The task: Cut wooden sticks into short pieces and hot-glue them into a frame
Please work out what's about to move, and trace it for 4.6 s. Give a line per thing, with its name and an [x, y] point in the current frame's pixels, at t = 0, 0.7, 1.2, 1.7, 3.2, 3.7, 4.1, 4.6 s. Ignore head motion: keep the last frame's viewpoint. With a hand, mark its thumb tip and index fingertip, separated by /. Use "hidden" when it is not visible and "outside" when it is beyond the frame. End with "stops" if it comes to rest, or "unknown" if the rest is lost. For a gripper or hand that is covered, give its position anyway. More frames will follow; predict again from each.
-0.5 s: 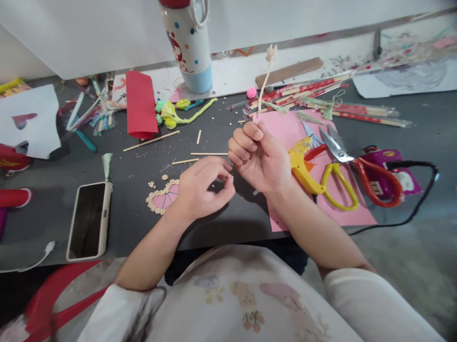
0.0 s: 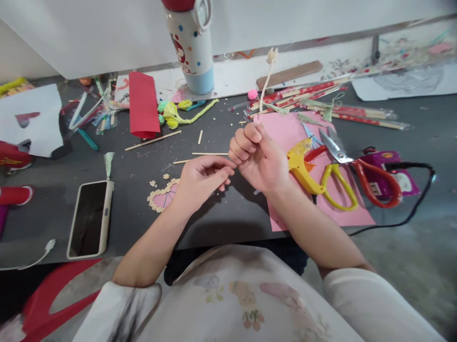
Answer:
left hand: [233, 169]/[233, 167] [240, 169]/[235, 174] [237, 171]/[232, 175] [237, 171]/[231, 175] [232, 169]/[229, 163] [229, 168]/[227, 164] [218, 162]/[220, 158] [206, 155]/[210, 150]
right hand: [259, 114]/[257, 143] [257, 136]/[247, 160] [254, 127]/[249, 153] [252, 126]/[248, 153] [281, 99]/[279, 112] [247, 142]/[249, 148] [225, 167]/[231, 167] [222, 180]/[225, 179]

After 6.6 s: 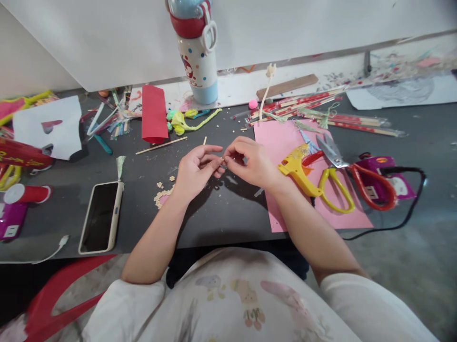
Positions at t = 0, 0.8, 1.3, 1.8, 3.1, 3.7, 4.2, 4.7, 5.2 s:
tiny cluster of wooden stick pieces: [224, 159] [224, 159] [218, 158] [208, 154] [211, 153] [218, 156] [221, 158] stops
left hand: [225, 158]/[221, 150] [228, 161]/[223, 165] [222, 158]/[218, 160] [211, 154]/[203, 152] [215, 154]/[211, 148] [221, 158]/[218, 151] [224, 159]/[220, 151] [225, 161]/[222, 154] [225, 160]/[220, 157]
right hand: [228, 158]/[227, 161] [230, 158]/[228, 161] [243, 147]/[243, 150] [248, 146]/[244, 152] [247, 145]/[245, 147] [245, 149]/[243, 151] [226, 155]/[222, 155] [225, 158]/[225, 161] [225, 161]/[221, 160]

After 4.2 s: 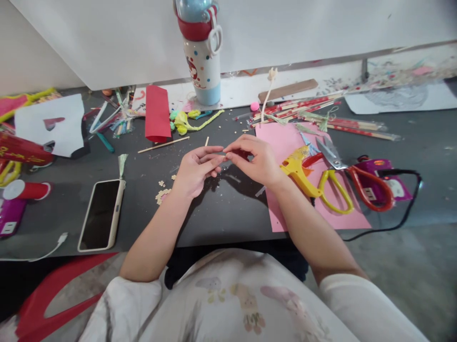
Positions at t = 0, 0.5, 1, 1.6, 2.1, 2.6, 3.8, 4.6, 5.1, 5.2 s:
left hand: [227, 158]/[223, 150] [228, 160]/[224, 153] [228, 159]/[222, 157] [228, 159]/[225, 160] [228, 160]/[224, 161] [229, 159]/[227, 160] [227, 156]/[224, 156] [229, 157]/[226, 155] [231, 159]/[228, 157] [231, 159]/[229, 157]
right hand: [229, 154]/[224, 154] [228, 157]/[228, 160] [228, 160]/[224, 159] [229, 158]/[227, 157] [230, 160]/[226, 158] [230, 160]/[226, 157] [232, 159]/[224, 156] [266, 148]/[274, 153] [297, 181]/[312, 176] [295, 183]/[313, 176]

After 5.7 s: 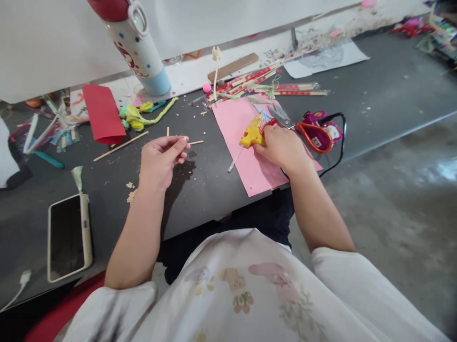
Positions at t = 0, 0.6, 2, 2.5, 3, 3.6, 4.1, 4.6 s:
yellow hot glue gun: [253, 134] [229, 107] [204, 124] [201, 124] [200, 124] [200, 122] [225, 128] [224, 128]
tiny cluster of wooden stick pieces: [187, 139] [183, 139] [170, 135] [170, 134] [170, 135] [170, 135] [169, 136] [174, 137]
left hand: [189, 140]/[187, 139] [186, 139]/[185, 140] [171, 134]/[171, 136] [171, 134]/[171, 135] [171, 134]/[171, 137] [171, 133]/[172, 137] [170, 134]/[172, 138] [175, 137]/[176, 140]
right hand: [255, 144]/[263, 138] [224, 121]/[224, 129] [210, 137]/[214, 152] [209, 138]/[213, 152] [209, 138]/[216, 153] [212, 136]/[212, 151] [236, 141]/[239, 134] [218, 132]/[218, 133]

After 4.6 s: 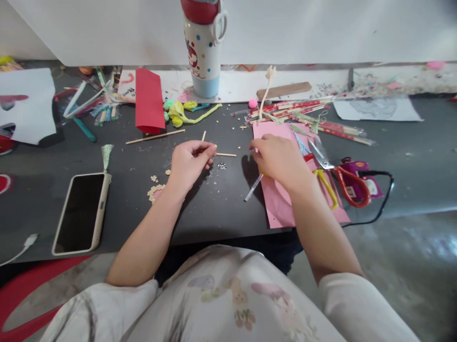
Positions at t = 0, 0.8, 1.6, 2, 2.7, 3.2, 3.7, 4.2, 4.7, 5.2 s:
tiny cluster of wooden stick pieces: [216, 146] [219, 148] [222, 151] stops
right hand: [258, 152]/[255, 151] [231, 148]/[231, 145] [227, 153]/[229, 145] [229, 154]/[229, 147] [227, 151]/[226, 152] [227, 152]/[227, 153] [224, 150]/[228, 148] stops

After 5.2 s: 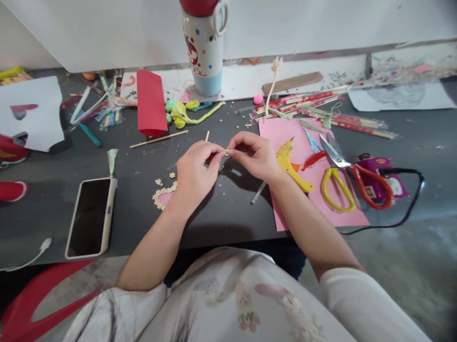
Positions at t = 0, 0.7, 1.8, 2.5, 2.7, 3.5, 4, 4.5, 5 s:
right hand: [226, 153]/[230, 152] [229, 151]/[232, 150] [228, 155]/[225, 150] [229, 155]/[227, 152] [230, 154]/[226, 151] [233, 150]/[227, 142] [226, 156]/[224, 151] [230, 151]/[230, 155] [255, 135]/[252, 137]

